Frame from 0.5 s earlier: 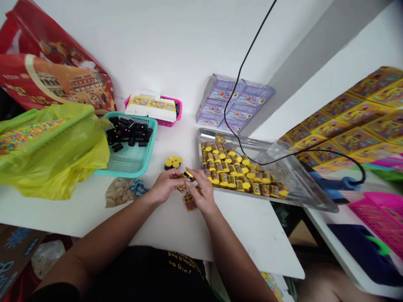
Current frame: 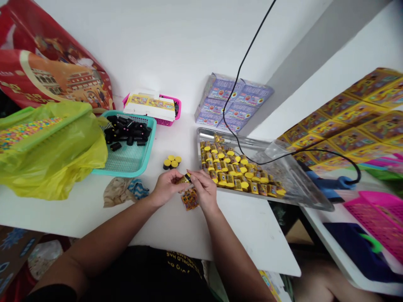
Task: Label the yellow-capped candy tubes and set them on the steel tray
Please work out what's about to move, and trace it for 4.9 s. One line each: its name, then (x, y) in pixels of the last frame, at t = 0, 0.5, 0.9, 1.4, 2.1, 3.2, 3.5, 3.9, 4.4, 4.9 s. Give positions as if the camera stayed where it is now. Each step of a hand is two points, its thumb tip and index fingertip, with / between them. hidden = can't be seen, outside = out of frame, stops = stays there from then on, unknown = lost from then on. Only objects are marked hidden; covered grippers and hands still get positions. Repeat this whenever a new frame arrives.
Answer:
left hand: (191, 185)/(184, 182) (187, 184)/(184, 172) (186, 180)/(185, 171) (188, 182)/(184, 178) (185, 178)/(183, 173) (188, 177)/(184, 181) (185, 173)/(183, 177) (182, 172)/(182, 174) (180, 169)/(182, 171) (180, 168)/(183, 172)
right hand: (192, 177)/(187, 172) (184, 179)/(182, 170) (180, 187)/(184, 171) (185, 188)/(184, 177) (185, 185)/(187, 175) (189, 179)/(191, 177) (185, 183)/(191, 183) (182, 185)/(186, 174) (181, 184)/(182, 172) (181, 182)/(181, 171)

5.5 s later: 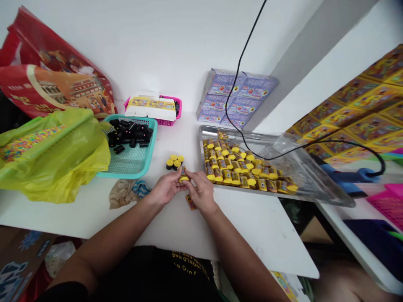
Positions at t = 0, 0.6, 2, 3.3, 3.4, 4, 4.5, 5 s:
yellow-capped black candy tube: (184, 176) (185, 176) (185, 176) (228, 146) (229, 143) hidden hidden hidden
yellow and brown printed label: (184, 173) (185, 173) (185, 174) (228, 146) (229, 143) hidden hidden hidden
left hand: (183, 168)/(186, 173) (184, 169)/(185, 174) (187, 174)/(184, 179) (191, 180)/(187, 186) (190, 180)/(184, 186) (172, 187)/(167, 189) (158, 199)/(157, 195) (195, 191)/(190, 192)
right hand: (185, 181)/(184, 171) (185, 182)/(184, 173) (189, 180)/(185, 177) (227, 145)/(232, 142) (229, 142)/(235, 139) (205, 192)/(206, 195) (207, 194)/(208, 198) (210, 193)/(209, 198)

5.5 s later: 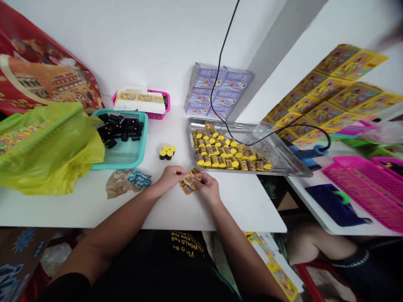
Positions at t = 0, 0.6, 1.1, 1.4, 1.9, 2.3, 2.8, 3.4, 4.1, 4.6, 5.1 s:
yellow-capped black candy tube: (169, 155) (169, 155) (172, 152) (174, 151) (183, 157) (181, 159) (181, 158) (178, 159) (176, 158) (178, 158) (171, 156)
yellow and brown printed label: (190, 179) (186, 172) (169, 152) (166, 151) (173, 163) (174, 163) (176, 165) (174, 164) (172, 163) (173, 160) (170, 154)
left hand: (190, 174)/(186, 177) (185, 167)/(183, 171) (169, 154)/(169, 157) (171, 154)/(164, 159) (178, 164)/(173, 166) (180, 166)/(179, 163) (182, 165)/(179, 164) (177, 157)/(177, 159) (174, 154)/(172, 158) (171, 151)/(175, 157) (169, 151)/(170, 151)
right hand: (192, 178)/(193, 179) (188, 171)/(191, 168) (175, 153)/(175, 151) (168, 158)/(171, 154) (187, 153)/(191, 151) (182, 156)/(187, 155) (181, 154)/(187, 154) (179, 158)/(184, 158) (174, 162)/(176, 156) (175, 161)/(177, 155) (174, 161)/(171, 154)

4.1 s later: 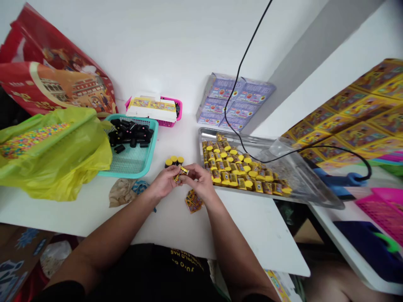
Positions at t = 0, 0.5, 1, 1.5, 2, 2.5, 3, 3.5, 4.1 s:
yellow and brown printed label: (179, 177) (181, 174) (178, 167) stops

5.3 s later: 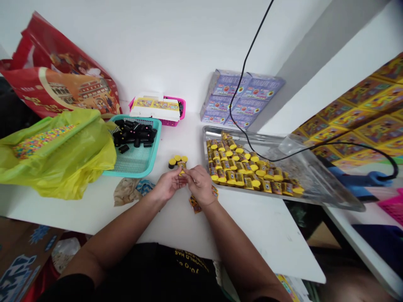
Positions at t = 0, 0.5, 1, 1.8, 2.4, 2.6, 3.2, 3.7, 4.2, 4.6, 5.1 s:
yellow-capped black candy tube: (182, 172) (182, 171) (183, 172) (180, 172) (183, 174) (184, 172) (202, 163) (237, 142) hidden hidden hidden
yellow and brown printed label: (182, 169) (182, 169) (183, 169) (179, 170) (181, 172) (182, 170) (202, 163) (237, 142) hidden hidden hidden
left hand: (183, 165)/(185, 172) (181, 164)/(183, 168) (182, 164)/(181, 166) (183, 164)/(179, 167) (186, 165)/(178, 171) (184, 164)/(178, 169) (184, 164)/(182, 168) (201, 186)/(196, 191) (193, 179)/(184, 185) (165, 196)/(158, 194) (195, 198)/(189, 193)
right hand: (186, 173)/(182, 173) (185, 173)/(181, 169) (185, 173)/(182, 168) (186, 174)/(181, 171) (189, 173)/(186, 176) (188, 173)/(184, 171) (202, 166)/(206, 164) (234, 142)/(239, 141) (224, 145)/(224, 148) (206, 194)/(208, 199) (201, 199)/(205, 197)

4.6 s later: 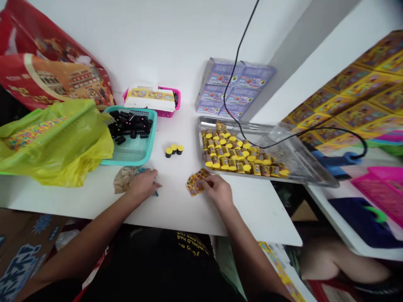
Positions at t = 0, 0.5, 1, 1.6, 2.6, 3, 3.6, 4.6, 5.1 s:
yellow-capped black candy tube: (180, 150) (180, 150) (180, 150) (180, 150) (190, 163) (188, 162) (187, 160) (185, 160) (179, 158)
yellow and brown printed label: hidden (194, 182) (195, 180) (181, 160) (183, 163) (182, 163) (183, 164) (180, 161) (177, 155)
left hand: (163, 182)/(156, 180) (192, 182)/(186, 178) (192, 175)/(188, 178) (184, 164)/(177, 168) (188, 167)/(185, 166) (189, 169)/(185, 166) (189, 166)/(183, 165) (180, 153)/(184, 158) (178, 155)/(178, 153)
right hand: (202, 179)/(204, 183) (197, 183)/(201, 182) (197, 184)/(200, 176) (187, 152)/(185, 148) (190, 160)/(190, 159) (188, 160)/(190, 158) (185, 160)/(186, 159) (180, 163)/(182, 157) (181, 161)/(180, 154)

